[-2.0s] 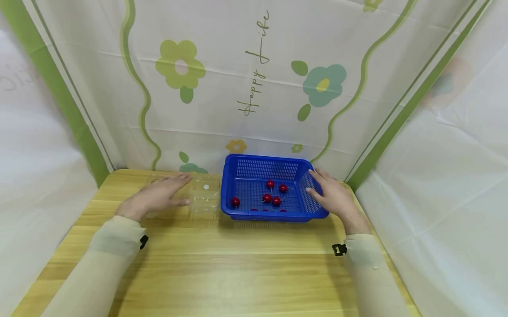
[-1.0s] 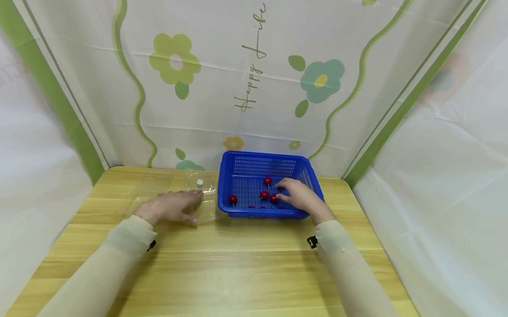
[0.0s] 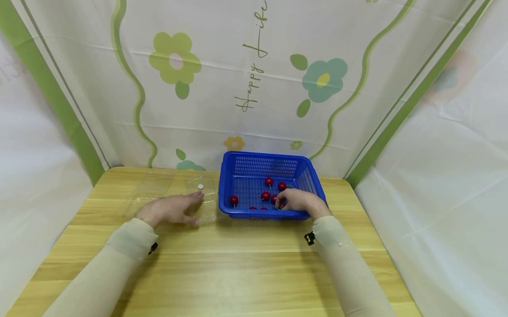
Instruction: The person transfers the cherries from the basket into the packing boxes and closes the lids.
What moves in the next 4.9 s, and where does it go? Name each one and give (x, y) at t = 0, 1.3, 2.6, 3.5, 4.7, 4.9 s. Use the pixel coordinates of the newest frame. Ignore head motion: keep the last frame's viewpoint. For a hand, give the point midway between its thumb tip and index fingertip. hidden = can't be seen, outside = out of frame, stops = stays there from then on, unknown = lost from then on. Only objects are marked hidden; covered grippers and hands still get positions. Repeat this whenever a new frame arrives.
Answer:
blue plastic basket: (272, 186) (274, 186) (294, 187) stops
red cherry: (275, 200) (275, 200) (294, 200) (283, 185) (256, 184) (253, 184)
right hand: (279, 212) (297, 179) (294, 202) (276, 189) (255, 182) (251, 182)

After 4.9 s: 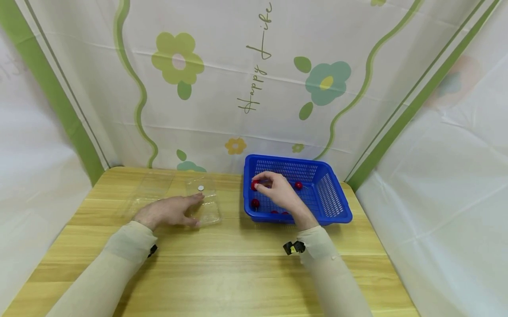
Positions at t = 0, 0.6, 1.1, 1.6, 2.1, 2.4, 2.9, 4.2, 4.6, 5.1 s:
red cherry: (255, 186) (237, 190) (225, 201) (218, 208) (213, 214) (211, 216) stops
right hand: (253, 185) (234, 191) (220, 203) (214, 211) (210, 217) (210, 219) (213, 209) (253, 191) (253, 196) (252, 203)

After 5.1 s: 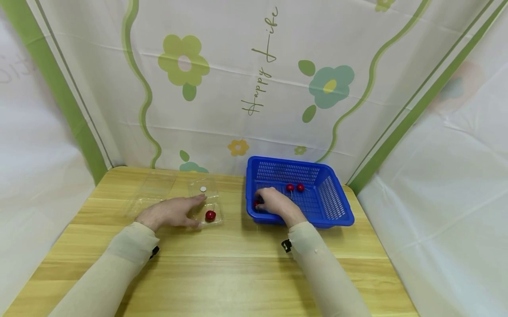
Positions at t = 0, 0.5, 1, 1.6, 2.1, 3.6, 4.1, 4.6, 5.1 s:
red cherry: (258, 203) (259, 199) (259, 193) (257, 189) (254, 185) (218, 204) (216, 210) stops
right hand: (254, 204) (256, 203) (256, 196) (254, 193) (250, 189) (216, 208) (214, 213) (214, 214) (217, 206)

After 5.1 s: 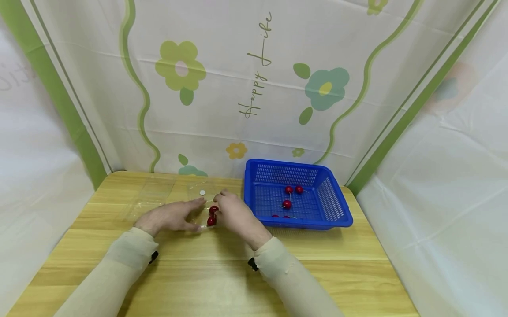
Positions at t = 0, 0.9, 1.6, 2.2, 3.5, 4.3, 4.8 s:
red cherry: (275, 216) hidden hidden hidden (272, 211) (266, 196) (260, 190)
right hand: (215, 209) (240, 195) (257, 200) (265, 212) (269, 217) (260, 202) (254, 195)

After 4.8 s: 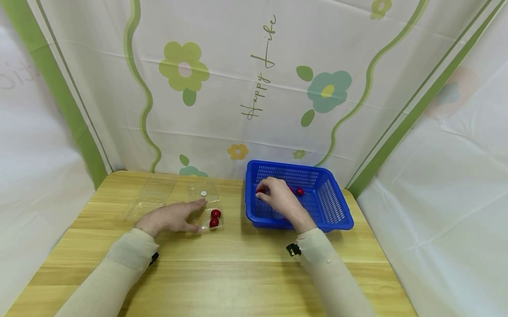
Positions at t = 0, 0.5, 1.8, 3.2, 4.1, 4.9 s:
red cherry: (261, 191) (252, 187) (214, 203) (199, 214) (205, 213) (205, 213)
right hand: (256, 196) (246, 190) (209, 204) (203, 214) (227, 194) (250, 192)

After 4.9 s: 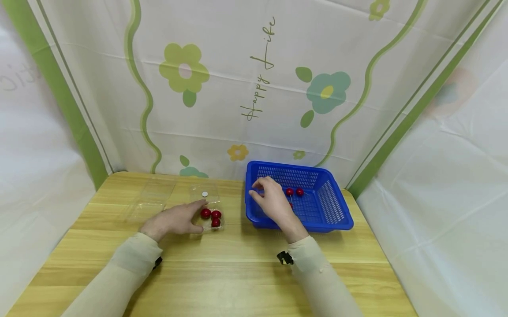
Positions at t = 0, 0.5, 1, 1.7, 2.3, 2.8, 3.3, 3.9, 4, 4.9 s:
red cherry: hidden hidden hidden (284, 214) (283, 212) (279, 208) (274, 204) (267, 199) (266, 198) (253, 191)
right hand: (250, 192) (258, 195) (270, 206) (282, 219) (283, 221) (276, 217) (270, 210) (262, 202) (261, 201) (248, 195)

